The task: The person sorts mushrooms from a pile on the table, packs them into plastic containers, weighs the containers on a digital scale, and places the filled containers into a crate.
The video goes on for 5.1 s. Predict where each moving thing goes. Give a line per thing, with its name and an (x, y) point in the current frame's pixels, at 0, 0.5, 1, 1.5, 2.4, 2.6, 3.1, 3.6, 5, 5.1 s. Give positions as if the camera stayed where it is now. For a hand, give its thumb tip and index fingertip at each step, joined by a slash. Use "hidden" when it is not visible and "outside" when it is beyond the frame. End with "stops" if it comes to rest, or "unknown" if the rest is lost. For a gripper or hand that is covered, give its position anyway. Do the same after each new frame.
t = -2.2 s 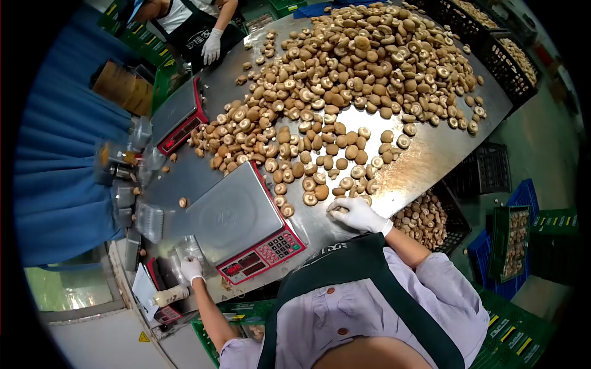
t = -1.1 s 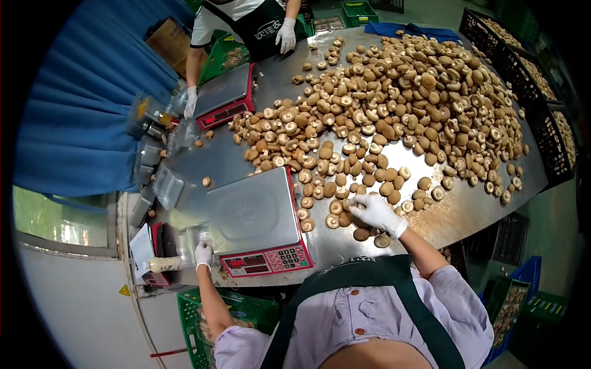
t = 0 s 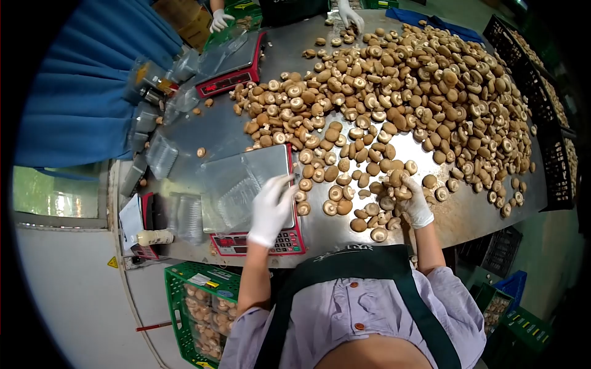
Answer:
handful of brown mushrooms: (399, 184) (414, 192) (361, 190) (344, 209) (345, 219) (343, 214) (216, 205) (240, 195) stops
left hand: (294, 188)/(291, 177) (321, 154)/(308, 148) (331, 178)/(349, 174) (336, 192)/(356, 190) (355, 221)/(362, 205) (354, 222)/(359, 204) (208, 203)/(208, 187) (255, 190)/(245, 182) (339, 195)/(339, 182) (338, 195)/(337, 182)
right hand: (404, 175)/(392, 176) (420, 184)/(410, 182) (382, 180)/(375, 172) (380, 157)/(384, 146) (373, 221)/(362, 200) (385, 203)/(380, 182) (398, 184)/(394, 173) (328, 183)/(331, 174) (390, 136)/(396, 126) (388, 133)/(394, 126)

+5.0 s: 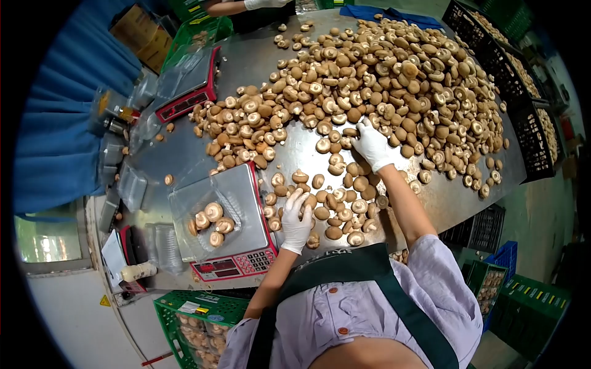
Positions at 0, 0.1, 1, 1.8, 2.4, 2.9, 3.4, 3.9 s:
handful of brown mushrooms: hidden hidden (328, 224) (326, 219) (314, 220) (316, 219) (315, 224) (228, 221)
left hand: (308, 207)/(306, 193) (306, 207)/(304, 195) (306, 214)/(333, 208) (316, 205)/(332, 202) (302, 198)/(315, 203) (288, 199)/(313, 191) (297, 209)/(319, 203) (203, 219)/(216, 201)
right hand: (353, 138)/(358, 127) (351, 135)/(356, 127) (333, 216)/(328, 198) (344, 151)/(347, 137) (322, 127)/(327, 109) (327, 181)/(331, 171) (318, 230)/(312, 199) (329, 218)/(322, 191)

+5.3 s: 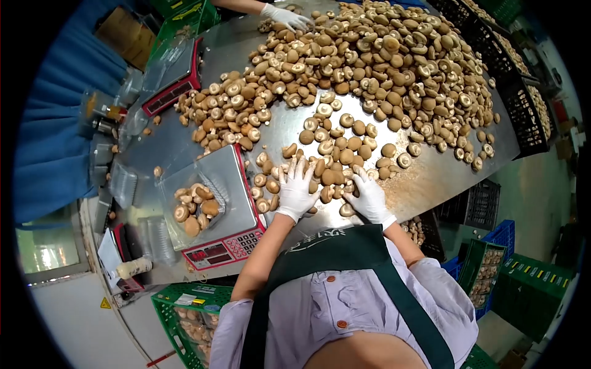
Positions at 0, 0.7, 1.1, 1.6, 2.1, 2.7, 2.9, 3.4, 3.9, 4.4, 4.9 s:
right hand: (346, 193)/(351, 176) (350, 154)/(362, 135) (375, 116)/(382, 105) (359, 138)/(367, 126) (368, 96)/(375, 77) (383, 124)/(376, 114) (402, 109)/(399, 114) (374, 113)/(384, 107) (372, 104)/(373, 93) (368, 111)/(369, 95) (334, 122)/(342, 117)

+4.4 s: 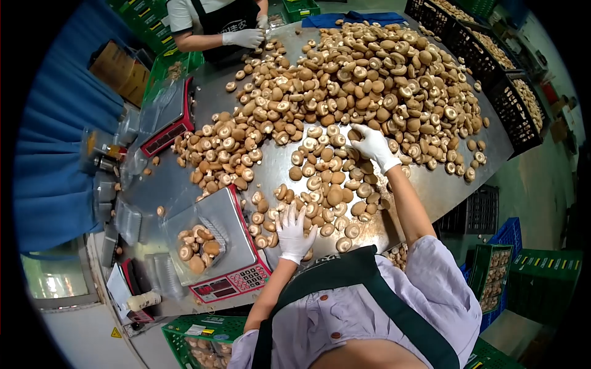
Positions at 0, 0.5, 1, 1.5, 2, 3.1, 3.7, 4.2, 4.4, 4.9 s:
handful of brown mushrooms: hidden hidden (314, 231) (311, 239) (299, 237) (187, 246) hidden hidden hidden hidden
left hand: (315, 227)/(304, 207) (315, 227)/(303, 208) (297, 213)/(318, 207) (305, 227)/(316, 213) (285, 222)/(296, 210) (147, 279)/(145, 273) (177, 261)/(168, 257) (191, 274)/(181, 271) (201, 271)/(188, 267) (205, 269)/(193, 263)
right hand: (352, 142)/(353, 125) (321, 157)/(329, 150) (315, 217)/(315, 208) (317, 185)/(314, 189) (320, 205)/(315, 197) (313, 215)/(312, 208) (284, 234)/(282, 226) (192, 202)/(193, 192) (174, 196)/(179, 186) (164, 202)/(162, 206)

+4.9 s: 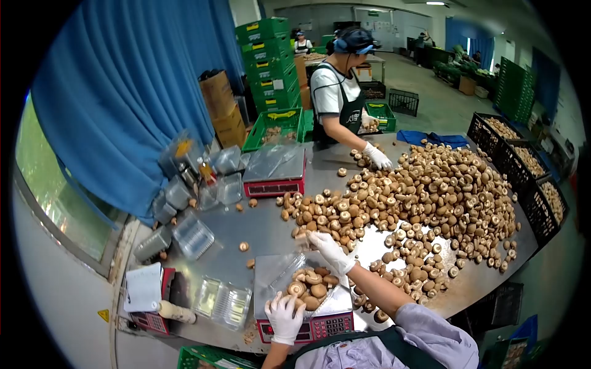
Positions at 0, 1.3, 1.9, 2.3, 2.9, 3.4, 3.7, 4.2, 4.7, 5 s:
clear plastic clamshell container: (303, 280) (317, 291) (290, 338) (262, 360) outside outside outside hidden hidden hidden
left hand: (304, 306)/(295, 297) (298, 320)/(296, 316) (267, 338)/(254, 335) (250, 361)/(231, 359) outside outside outside (245, 318)/(240, 314) (233, 318)/(235, 311) (222, 311)/(225, 308)
right hand: (309, 233)/(298, 237) (348, 291)/(348, 289) (317, 303)/(307, 301) (288, 325)/(271, 324) outside outside (280, 365)/(279, 362) (318, 349)/(319, 346) (344, 345)/(343, 341) (361, 337)/(360, 334)

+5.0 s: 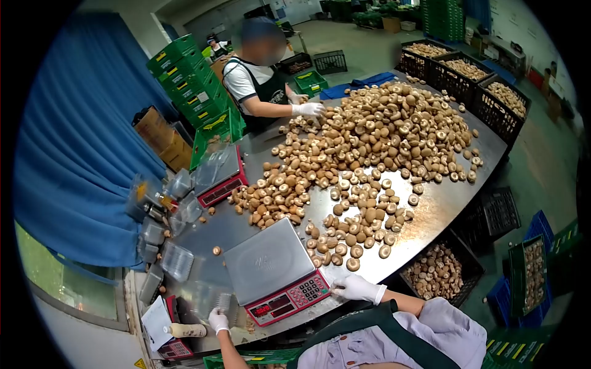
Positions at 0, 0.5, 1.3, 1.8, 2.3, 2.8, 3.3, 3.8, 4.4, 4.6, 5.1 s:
clear plastic clamshell container: (214, 305) (199, 302) (250, 266) (256, 264) stops
small heap of brown mushrooms: (358, 220) (358, 220) (358, 220) (364, 216) (358, 204) (360, 196) (381, 210) (431, 215) (469, 224) stops
left hand: (219, 312)/(220, 309) (188, 309)/(186, 308) (291, 264)/(287, 254) (342, 254)/(320, 247) (339, 227)/(318, 225) (333, 190)/(329, 185) (367, 218)/(354, 210) (416, 220)/(413, 214) (438, 215)/(439, 214) (389, 226)/(387, 220) (393, 260)/(395, 238)
right hand: (332, 292)/(333, 289) (353, 267)/(354, 265) (423, 202)/(424, 200) (399, 185)/(398, 179) (367, 162)/(357, 165) (357, 166)/(350, 172) (359, 201)/(354, 207) (420, 212)/(412, 211) (472, 230)/(467, 229) (474, 228)/(470, 225) (433, 210)/(436, 200)

